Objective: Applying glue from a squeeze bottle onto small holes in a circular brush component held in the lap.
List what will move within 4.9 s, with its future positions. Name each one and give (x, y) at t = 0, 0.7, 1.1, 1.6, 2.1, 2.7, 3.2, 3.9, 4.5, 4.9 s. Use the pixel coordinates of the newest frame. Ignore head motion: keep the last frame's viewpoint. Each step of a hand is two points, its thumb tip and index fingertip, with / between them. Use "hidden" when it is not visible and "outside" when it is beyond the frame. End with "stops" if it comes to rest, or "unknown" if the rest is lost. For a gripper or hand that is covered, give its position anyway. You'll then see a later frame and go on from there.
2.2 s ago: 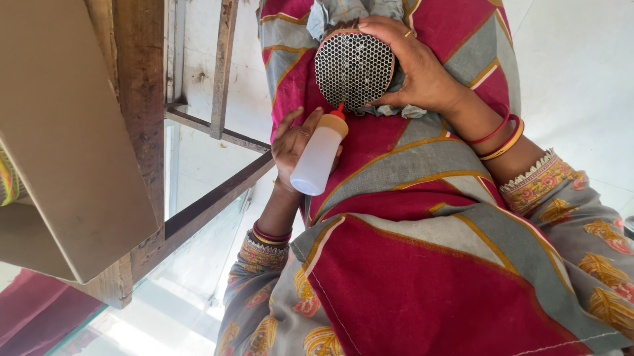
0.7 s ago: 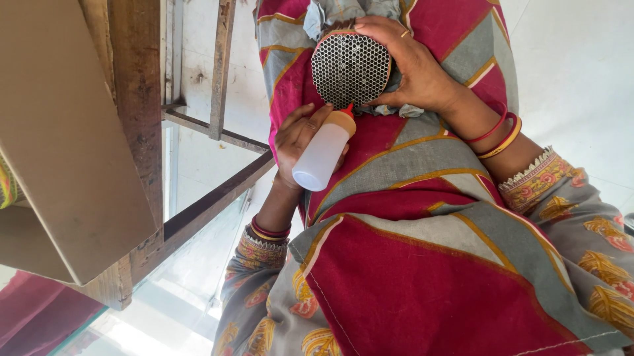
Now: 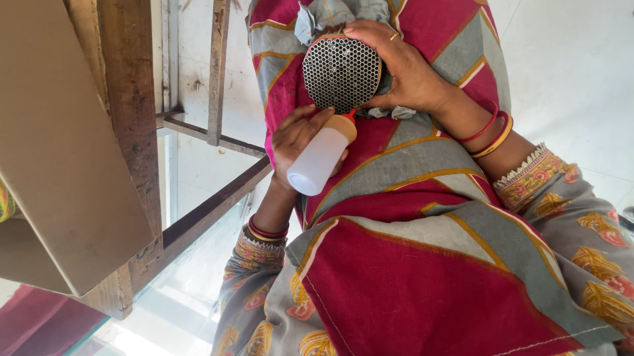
white squeeze glue bottle with red nozzle: (322, 154) (328, 143) (324, 130) (317, 123) (318, 124) (323, 135) (332, 139) (327, 146) (296, 151) (326, 150)
left hand: (349, 145)/(331, 121) (355, 130)/(331, 99) (349, 116)/(334, 103) (347, 111)/(330, 93) (345, 108)/(332, 97) (350, 122)/(334, 105) (360, 127)/(332, 88) (353, 135)/(332, 103) (325, 139)/(315, 123) (353, 144)/(343, 127)

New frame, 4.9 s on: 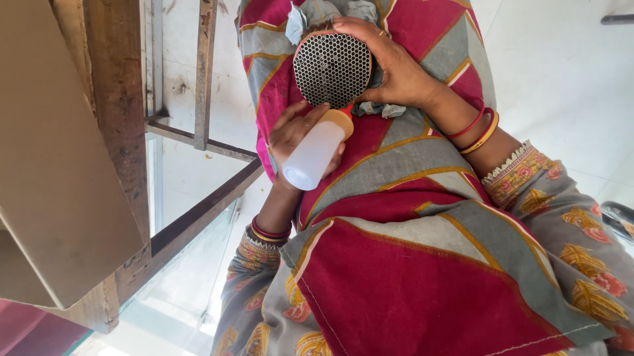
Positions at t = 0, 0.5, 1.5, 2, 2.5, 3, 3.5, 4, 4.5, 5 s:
white squeeze glue bottle with red nozzle: (317, 149) (327, 143) (328, 146) (284, 157) (301, 157) (308, 133) (318, 131) (298, 132) (282, 143) (334, 127)
left hand: (344, 143)/(333, 126) (353, 135)/(331, 101) (352, 134)/(330, 99) (311, 147)/(301, 131) (327, 147)/(315, 131) (335, 118)/(320, 100) (343, 114)/(322, 92) (325, 114)/(311, 101) (308, 134)/(294, 109) (359, 114)/(331, 77)

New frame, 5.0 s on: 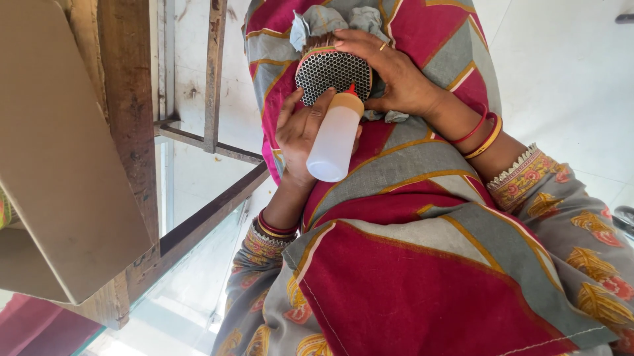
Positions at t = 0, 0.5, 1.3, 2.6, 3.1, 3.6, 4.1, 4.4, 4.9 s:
white squeeze glue bottle with red nozzle: (335, 136) (297, 141) (309, 133) (313, 166) (294, 162) (286, 158) (282, 152) (279, 151) (306, 150)
left hand: (360, 123)/(330, 88) (323, 127)/(313, 112) (337, 118)/(320, 101) (337, 152)/(314, 126) (321, 148)/(309, 134) (314, 145)/(303, 127) (306, 138)/(294, 124) (305, 136)/(291, 121) (328, 133)/(303, 106)

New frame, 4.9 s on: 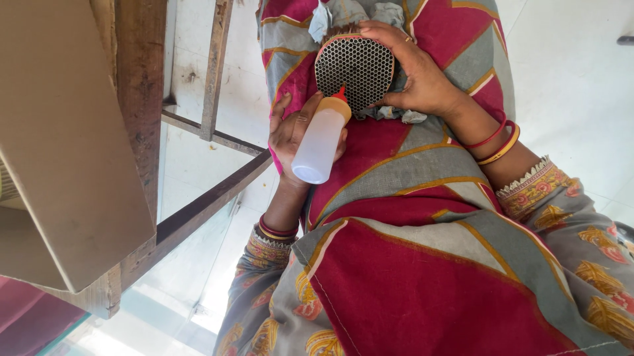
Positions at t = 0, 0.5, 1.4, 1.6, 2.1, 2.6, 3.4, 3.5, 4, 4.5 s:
white squeeze glue bottle with red nozzle: (321, 140) (312, 148) (316, 114) (315, 113) (316, 117) (315, 119) (318, 123) (317, 123) (316, 126) (317, 130)
left hand: (344, 125)/(321, 95) (337, 131)/(326, 121) (341, 96)/(322, 81) (339, 93)/(323, 84) (340, 97)/(319, 84) (340, 100)/(318, 89) (340, 104)/(320, 90) (338, 101)/(316, 87) (337, 104)/(314, 92) (341, 110)/(319, 97)

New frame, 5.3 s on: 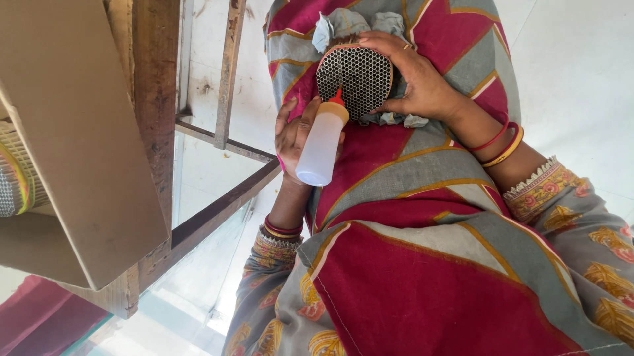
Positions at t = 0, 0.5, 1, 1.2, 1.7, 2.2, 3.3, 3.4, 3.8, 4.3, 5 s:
white squeeze glue bottle with red nozzle: (322, 143) (322, 147) (321, 148) (320, 149) (319, 152) (318, 153) (319, 162) (320, 163) (323, 162) (322, 164) (319, 171)
left hand: (344, 126)/(326, 115) (344, 128)/(325, 118) (343, 129)/(327, 121) (342, 132)/(327, 124) (340, 134)/(322, 124) (339, 137)/(324, 128) (343, 147)/(325, 132) (343, 147)/(324, 132) (342, 144)/(325, 129) (343, 147)/(326, 135) (343, 155)/(328, 143)

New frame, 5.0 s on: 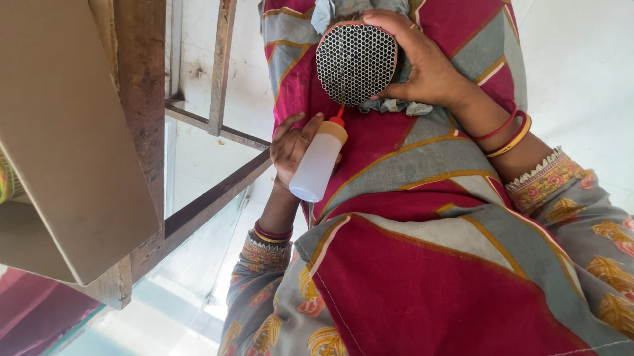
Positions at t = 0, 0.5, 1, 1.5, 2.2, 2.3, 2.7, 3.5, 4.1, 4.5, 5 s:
white squeeze glue bottle with red nozzle: (318, 161) (313, 143) (328, 124) outside outside outside (290, 8) (241, 55) (300, 104) (248, 19) (296, 58)
round honeycomb bundle of brush ferrules: (357, 62) (357, 65) (355, 66) (344, 71) (361, 70) (361, 70) (361, 70) (362, 79) (365, 74) (363, 54) (360, 29)
crumpled grey-blue rag: (353, 7) (353, 7) (353, 7) (353, 7) outside outside outside outside stops
left hand: (343, 145)/(328, 133) (341, 127)/(322, 107) (352, 110)/(323, 77) outside outside outside outside/(323, 2) (234, 50)/(279, 35) (327, 88)/(311, 63) (281, 4)/outside (325, 33)/(307, 16)
right hand: (374, 101)/(367, 21) (374, 100)/(366, 28) (374, 97)/(365, 29) (391, 88)/(363, 23) outside outside outside (363, 119)/(370, 28) (361, 112)/(372, 27) unknown

